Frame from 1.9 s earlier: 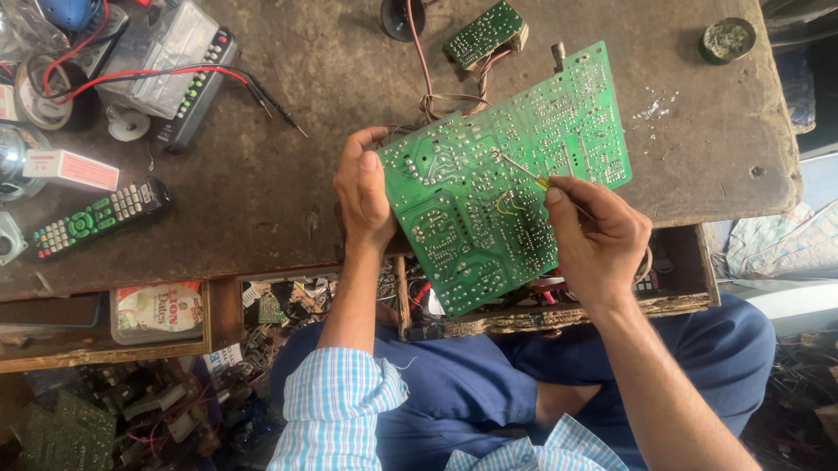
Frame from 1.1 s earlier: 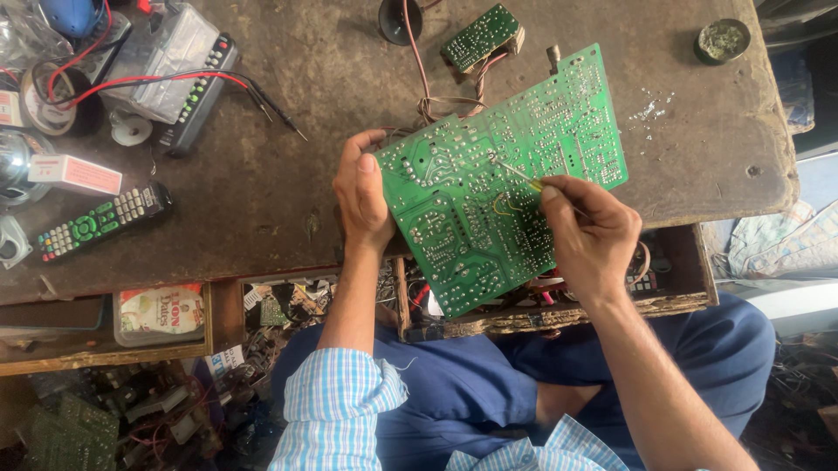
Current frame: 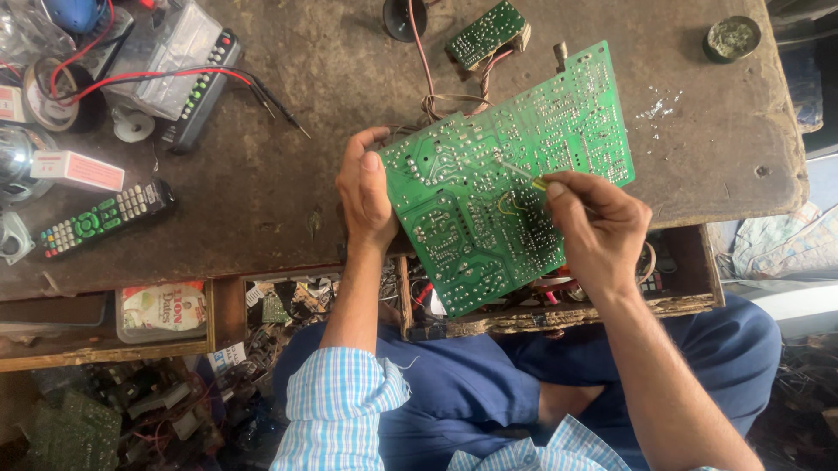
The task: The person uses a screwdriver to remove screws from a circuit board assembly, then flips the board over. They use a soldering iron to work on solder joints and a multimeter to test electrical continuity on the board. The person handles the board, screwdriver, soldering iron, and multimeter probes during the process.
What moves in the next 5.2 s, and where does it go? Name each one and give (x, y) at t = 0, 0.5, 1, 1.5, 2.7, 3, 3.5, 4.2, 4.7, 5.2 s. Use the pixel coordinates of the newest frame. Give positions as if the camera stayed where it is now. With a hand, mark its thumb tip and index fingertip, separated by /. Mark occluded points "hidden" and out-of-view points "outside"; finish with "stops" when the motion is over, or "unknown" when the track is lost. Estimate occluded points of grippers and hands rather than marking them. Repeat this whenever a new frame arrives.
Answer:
large green circuit board: (507, 182) (507, 184) (509, 185) (512, 186) (530, 174) (512, 181) (492, 181) (493, 184) (491, 170) (490, 158)
thin yellow screwdriver: (538, 182) (542, 175) (541, 181) (551, 168) (239, 123) stops
yellow soldering iron: hidden hidden hidden hidden hidden hidden hidden (740, 362) outside outside
worn wooden drawer with knob: (567, 314) (567, 314) (567, 314) (567, 314) (587, 307) (577, 264) (569, 264) stops
left hand: (369, 156)/(382, 132) (370, 158)/(385, 134) (371, 158)/(385, 134) (377, 157)/(388, 135) (392, 142)/(392, 120) (373, 153)/(381, 126) (348, 155)/(366, 131) (354, 159)/(375, 131) (359, 133)/(375, 108) (358, 116)/(375, 99)
right hand: (557, 184)/(550, 174) (561, 182)/(556, 173) (563, 181)/(557, 172) (563, 171)/(555, 160) (578, 316)/(585, 323) (546, 284)/(537, 276) (517, 220)/(504, 203) (752, 364)/(719, 340) outside outside

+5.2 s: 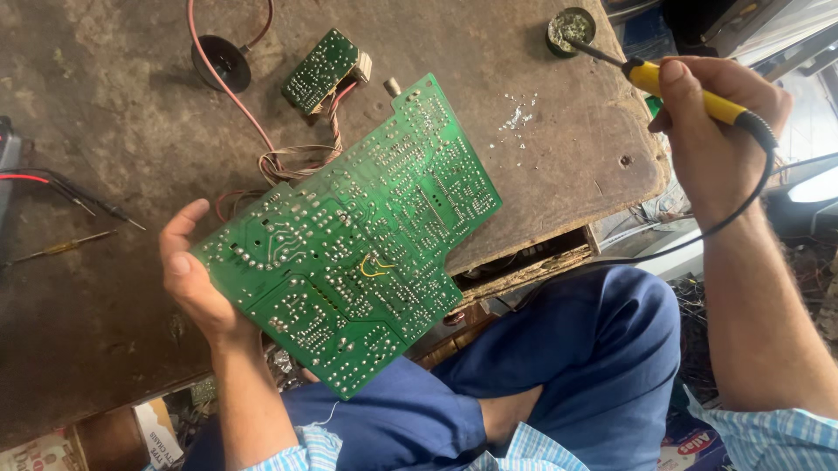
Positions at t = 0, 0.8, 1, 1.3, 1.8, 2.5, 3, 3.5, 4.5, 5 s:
yellow soldering iron: (674, 89) (671, 140) (668, 139) (657, 141) (657, 148) (664, 163) (664, 158) (657, 160) (657, 165) (671, 153)
right hand: (667, 68)/(666, 62) (697, 131)/(688, 124) (693, 131)/(682, 125) (681, 135)/(670, 131) (681, 143)/(670, 135) (686, 156)/(673, 150) (688, 151)/(676, 146) (681, 152)/(668, 152) (680, 163)/(661, 156) (710, 146)/(687, 145)

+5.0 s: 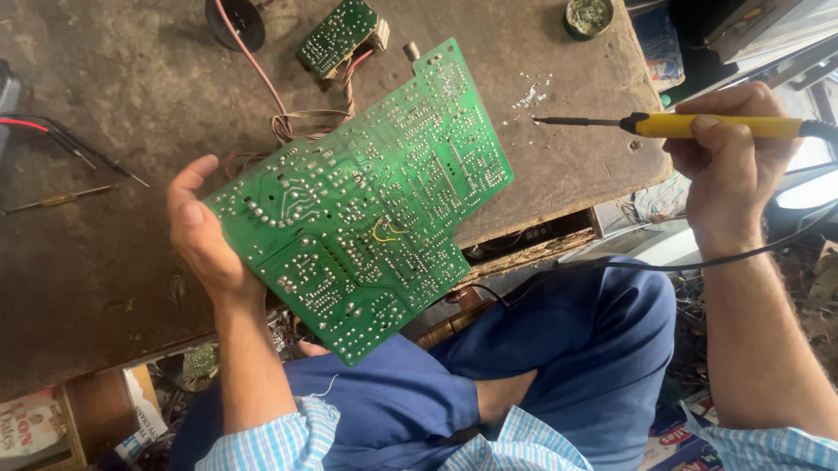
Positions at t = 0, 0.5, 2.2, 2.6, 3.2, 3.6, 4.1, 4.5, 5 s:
large green circuit board: (367, 204) (366, 202) (429, 208) stops
yellow soldering iron: (676, 126) (695, 46) hidden hidden hidden (610, 371) hidden hidden hidden
left hand: (185, 205)/(215, 166) (189, 201)/(217, 160) outside/(26, 394) (199, 424)/(233, 367) (194, 432)/(199, 389) (73, 350)/(141, 357) (105, 279)/(136, 318) (135, 230)/(161, 265) (52, 322)/(125, 318)
right hand: (714, 119)/(692, 118) (718, 48)/(706, 39) unknown

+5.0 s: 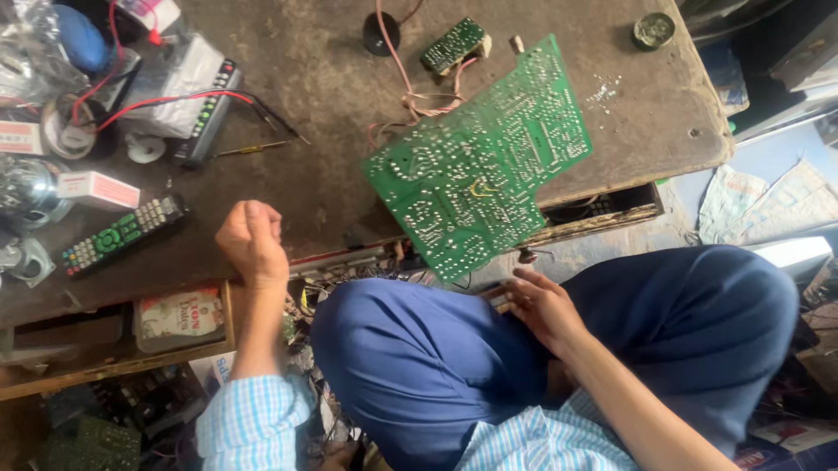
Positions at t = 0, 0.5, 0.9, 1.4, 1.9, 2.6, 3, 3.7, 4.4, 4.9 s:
large green circuit board: (478, 167) (478, 167) (478, 167) (490, 144) (520, 120) (560, 100) stops
grey analog multimeter: (170, 89) (170, 89) (170, 89) (170, 89) (170, 89) (170, 89) (170, 89) (198, 51) (325, 164) (495, 317)
left hand: (253, 192)/(278, 212) (238, 189)/(277, 205) (264, 163)/(298, 185) (372, 183)/(359, 176) (427, 149)/(421, 133) (436, 147)/(429, 137) (217, 48)/(190, 36) (162, 19)/(159, 42) unknown
right hand: (515, 273)/(507, 261) (599, 229)/(575, 244) (758, 85)/(689, 127) (615, 124)/(608, 112) (621, 120)/(609, 110) (705, 74)/(687, 88) (668, 90)/(666, 102) (670, 100)/(669, 108) (669, 90)/(663, 100) (548, 176)/(484, 163)

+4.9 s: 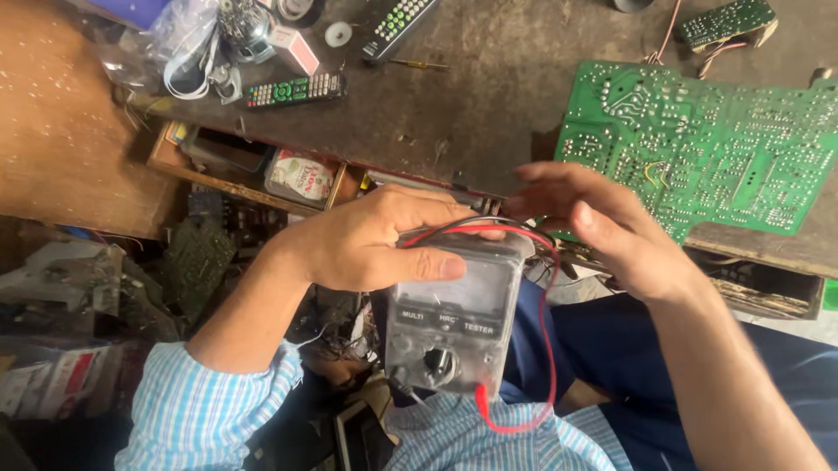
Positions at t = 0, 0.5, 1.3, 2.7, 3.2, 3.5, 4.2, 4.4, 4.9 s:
grey analog multimeter: (452, 314) (434, 149) (465, 110) (438, 119) stops
test probe with black lead: hidden hidden hidden hidden (676, 275) (606, 270) (531, 175) (518, 179) (554, 176)
test probe with red lead: hidden hidden hidden hidden (643, 310) (617, 338) (747, 334) (690, 298) (676, 248)
left hand: (456, 275)/(494, 236) (436, 93)/(445, 88) (446, 42)/(451, 40) (471, 311)/(491, 326) (558, 327)/(554, 305) (639, 287)/(651, 277) (537, 154)/(544, 125) (533, 139)/(526, 107) (574, 132)/(561, 114)
right hand: (571, 215)/(531, 178) (529, 187)/(513, 180) (539, 157)/(522, 135) outside (636, 320)/(628, 294) (628, 333)/(615, 312) (723, 303)/(744, 270) (663, 259)/(680, 237) (636, 200)/(656, 180)

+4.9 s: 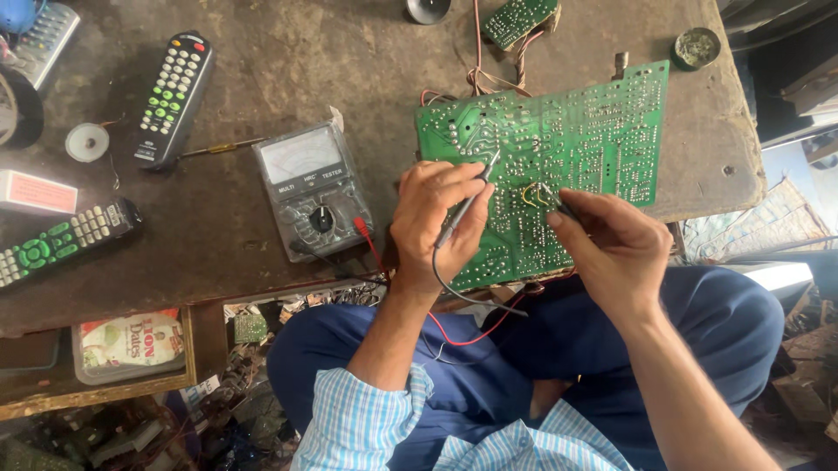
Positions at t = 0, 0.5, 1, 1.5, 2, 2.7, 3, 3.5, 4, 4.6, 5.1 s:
test probe with black lead: (462, 209) (464, 212) (469, 212) (465, 210) (465, 213) (467, 214) (468, 215) (469, 219) (476, 215) (470, 222) (475, 238)
test probe with red lead: (570, 213) (552, 198) (541, 206) (536, 203) (538, 204) (537, 202) (538, 204) (535, 209) (542, 204) (553, 208) (557, 232)
left hand: (488, 188)/(474, 181) (489, 186)/(486, 176) stops
right hand: (556, 218)/(566, 194) (541, 192)/(555, 179) (529, 195)/(539, 186) (524, 194)/(533, 186) (527, 194)/(537, 187) (524, 193)/(531, 184) (524, 194)/(533, 185) (521, 198)/(530, 187) (527, 194)/(536, 185) (541, 200)/(553, 196) (541, 218)/(554, 218)

